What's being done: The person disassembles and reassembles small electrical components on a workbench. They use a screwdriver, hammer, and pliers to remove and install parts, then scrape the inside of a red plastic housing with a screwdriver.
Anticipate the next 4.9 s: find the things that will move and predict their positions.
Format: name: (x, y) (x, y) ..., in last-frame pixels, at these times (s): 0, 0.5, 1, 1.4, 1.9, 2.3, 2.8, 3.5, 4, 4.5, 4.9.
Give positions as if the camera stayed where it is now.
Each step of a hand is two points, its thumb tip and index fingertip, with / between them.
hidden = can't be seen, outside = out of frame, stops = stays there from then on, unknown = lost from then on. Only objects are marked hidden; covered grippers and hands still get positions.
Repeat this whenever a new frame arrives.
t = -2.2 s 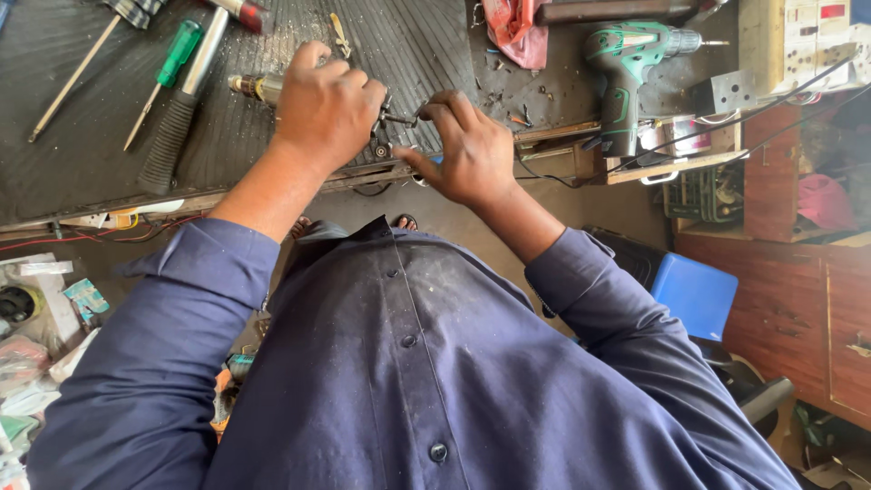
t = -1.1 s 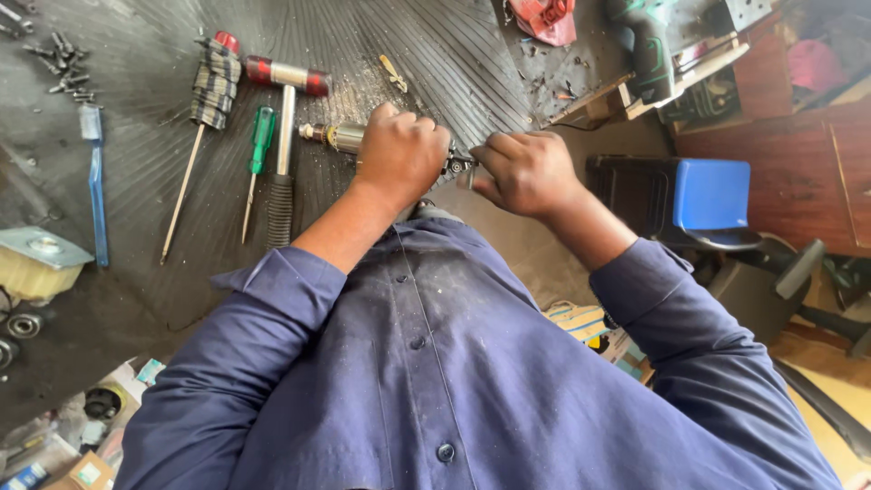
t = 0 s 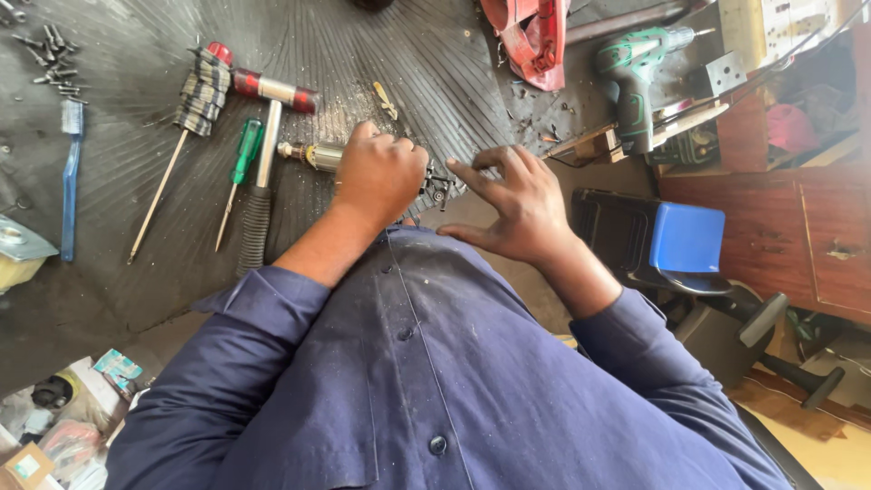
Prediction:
motor armature with white fan: (327, 157) (325, 160) (325, 161) (323, 146) (334, 143) (342, 142) stops
metal bearing puller: (433, 184) (430, 185) (431, 168) (424, 150) (391, 77) (358, 96) (297, 83) (203, 51) (173, 50) stops
small ball bearing: hidden hidden hidden hidden hidden (381, 121) (369, 76) (354, 33) (348, 96) (352, 130) (359, 157)
left hand: (416, 157)/(412, 167) (417, 163)/(413, 172) (411, 152)/(411, 160) (427, 147)/(413, 144) (393, 26)/(440, 33) (341, 50)/(360, 19) (295, 58)/(277, 30) (205, 49)/(178, 9) (353, 93)/(330, 32) (347, 126)/(318, 71) (352, 153)/(327, 101)
right hand: (447, 231)/(455, 164) (450, 154)/(448, 141) (471, 189)/(444, 143) (511, 136)/(489, 100) (443, 119)/(405, 89) (389, 119)/(365, 98) (363, 77)/(361, 48) (345, 25)/outside (345, 86)/(351, 0) (351, 126)/(374, 37) (357, 160)/(379, 88)

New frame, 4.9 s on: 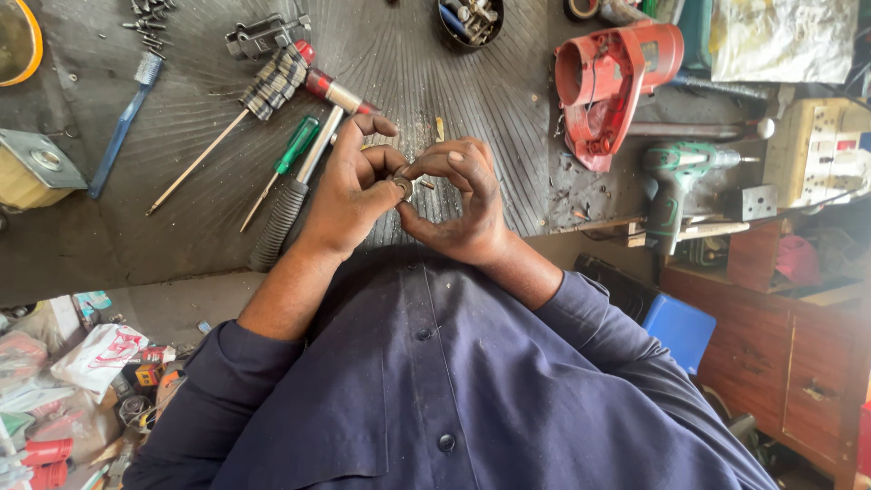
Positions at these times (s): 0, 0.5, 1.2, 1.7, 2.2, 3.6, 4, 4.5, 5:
motor armature with white fan: (390, 169) (390, 169) (390, 169) (374, 159) (390, 173) (443, 209) (426, 215) (429, 199) (424, 200)
metal bearing puller: (263, 37) (263, 37) (263, 37) (263, 37) (263, 37) (240, 14) (312, 137) (370, 184) (394, 189)
small ball bearing: (401, 188) (406, 118) (413, 23) stops
small ball bearing: (337, 142) (337, 142) (337, 142) (337, 139) hidden (437, 202) (413, 217) (415, 196) (408, 195)
left hand: (398, 185)/(390, 131) (414, 127)/(410, 96) (327, 67)/(317, 54) (284, 165)/(280, 156) (251, 186)/(248, 168) (249, 27)/outside (318, 146)/(295, 117) (379, 185)/(352, 160) (404, 210)/(395, 164)
right hand: (402, 196)/(451, 152) (443, 201)/(492, 150) (487, 202)/(504, 163) (362, 187)/(361, 135) (386, 191)/(380, 160) (420, 215)/(420, 195) (410, 236)/(419, 207) (412, 213)/(419, 185) (397, 229)/(415, 169)

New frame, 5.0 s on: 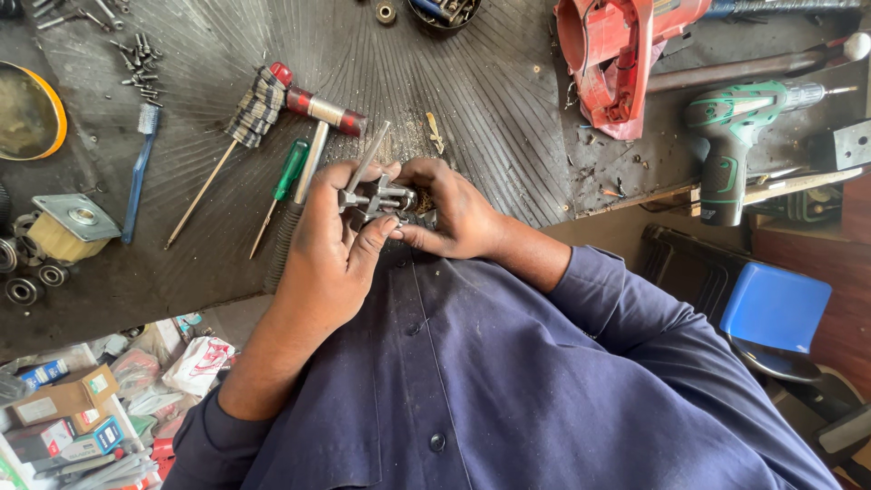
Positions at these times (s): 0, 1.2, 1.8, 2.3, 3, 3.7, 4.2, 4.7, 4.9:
metal bearing puller: (380, 199) (368, 202) (371, 204) (372, 209) (372, 209) (384, 203) (383, 213) (397, 189) (400, 167)
left hand: (388, 221)/(370, 173) (379, 230)/(325, 209) (364, 213)/(346, 189) (363, 220)/(314, 183) (380, 324)/(372, 254) (364, 357)/(342, 267) (411, 364)/(406, 257) (419, 318)/(374, 249) (430, 239)/(386, 178)
right hand: (397, 238)/(407, 171) (392, 229)/(392, 188) (392, 229)/(389, 186) (396, 233)/(390, 186) (394, 236)/(387, 192) (401, 225)/(394, 180) (397, 237)/(395, 189) (397, 209)/(409, 165) (397, 199)/(407, 153)

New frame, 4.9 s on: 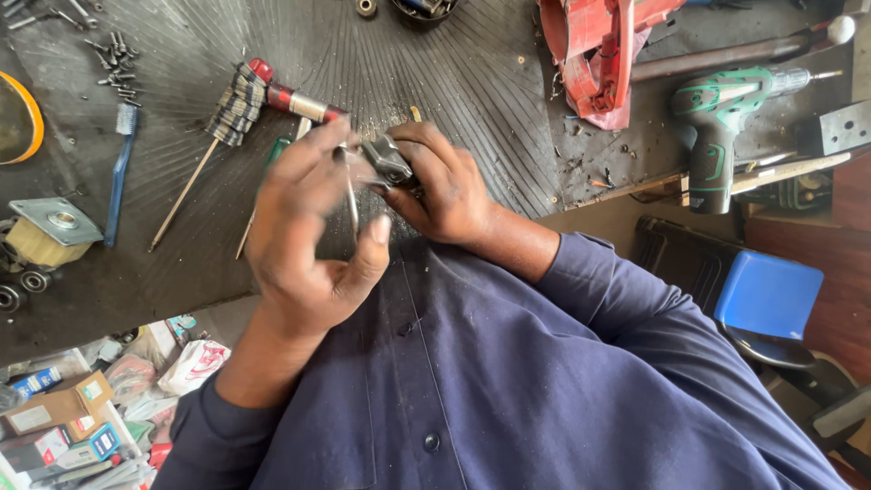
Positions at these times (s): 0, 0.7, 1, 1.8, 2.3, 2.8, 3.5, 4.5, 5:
motor armature with white fan: (415, 192) (354, 206) (337, 207) (297, 209) (262, 153) (256, 178) (225, 216) (188, 213) (194, 193)
metal bearing puller: (385, 162) (357, 194) (374, 213) (407, 191) (392, 171) (386, 178) (334, 229) (318, 264) (337, 249)
left hand: (411, 232)/(365, 171) (413, 168)/(385, 184) (440, 199)/(425, 184) (426, 208)/(400, 191) (370, 154)/(367, 158) (369, 174)/(364, 169) (341, 233)/(339, 214) (315, 229)/(301, 242) (320, 225)/(307, 234)
right hand: (382, 194)/(390, 147) (433, 233)/(435, 176) (401, 303)/(368, 213) (414, 212)/(446, 185) (415, 137)/(419, 162) (409, 208)/(412, 149) (359, 239)/(340, 227) (323, 283)/(355, 242) (346, 242)/(343, 243)

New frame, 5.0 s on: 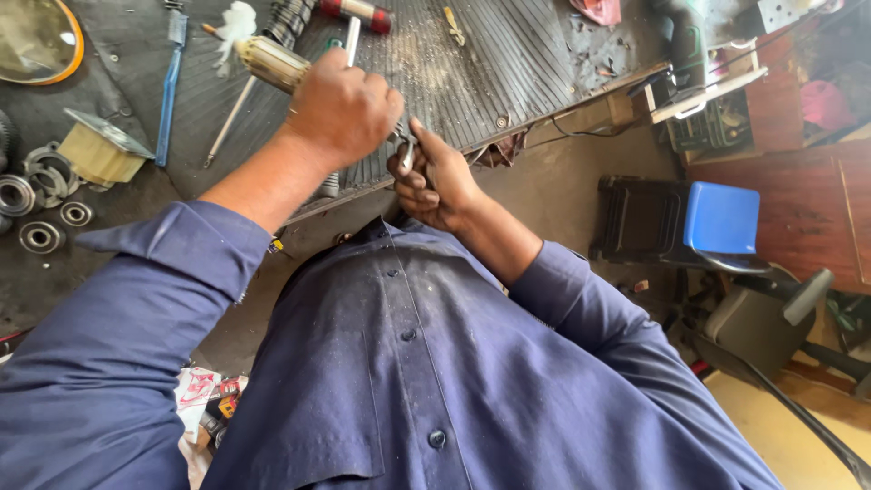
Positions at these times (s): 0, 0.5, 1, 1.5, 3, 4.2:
motor armature with white fan: (275, 65) (265, 64) (242, 79) (172, 87) (148, 100) (189, 130)
metal bearing puller: (400, 132) (392, 125) (365, 123) (349, 120) (339, 112) (296, 47)
left hand: (392, 95)/(378, 108) (389, 87)/(378, 99) (359, 80)/(353, 96) (339, 90)/(331, 103) (312, 78)/(315, 93) (357, 52)/(336, 58)
right hand: (405, 127)/(395, 140) (394, 154)/(412, 118) (386, 123)/(383, 122) (362, 152)/(369, 116) (371, 122)/(347, 135) (408, 73)/(381, 47)

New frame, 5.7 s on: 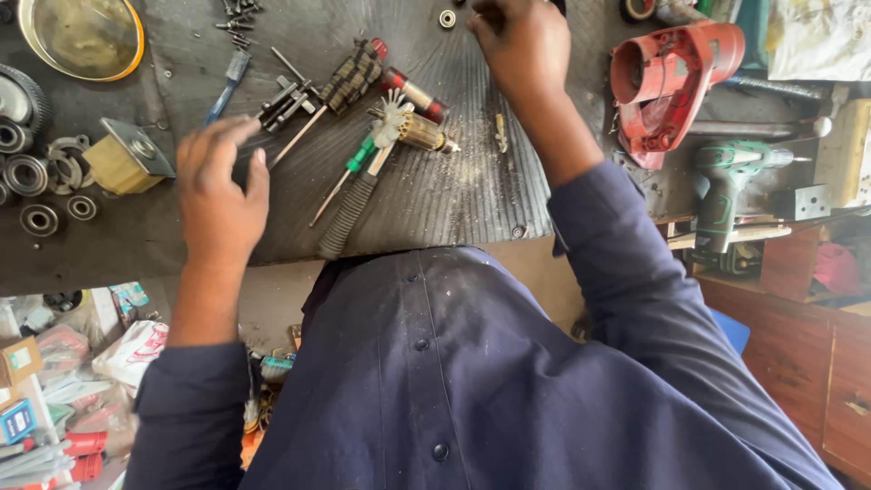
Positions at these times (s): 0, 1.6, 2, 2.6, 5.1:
motor armature with white fan: (419, 133) hidden (386, 9) stops
red-headed mallet with black grip: (373, 166) (373, 166) (373, 166) (359, 158) (589, 164)
left hand: (260, 154)/(255, 128) (338, 212)/(342, 194) (315, 211)/(321, 198) (343, 219)/(319, 191) unknown

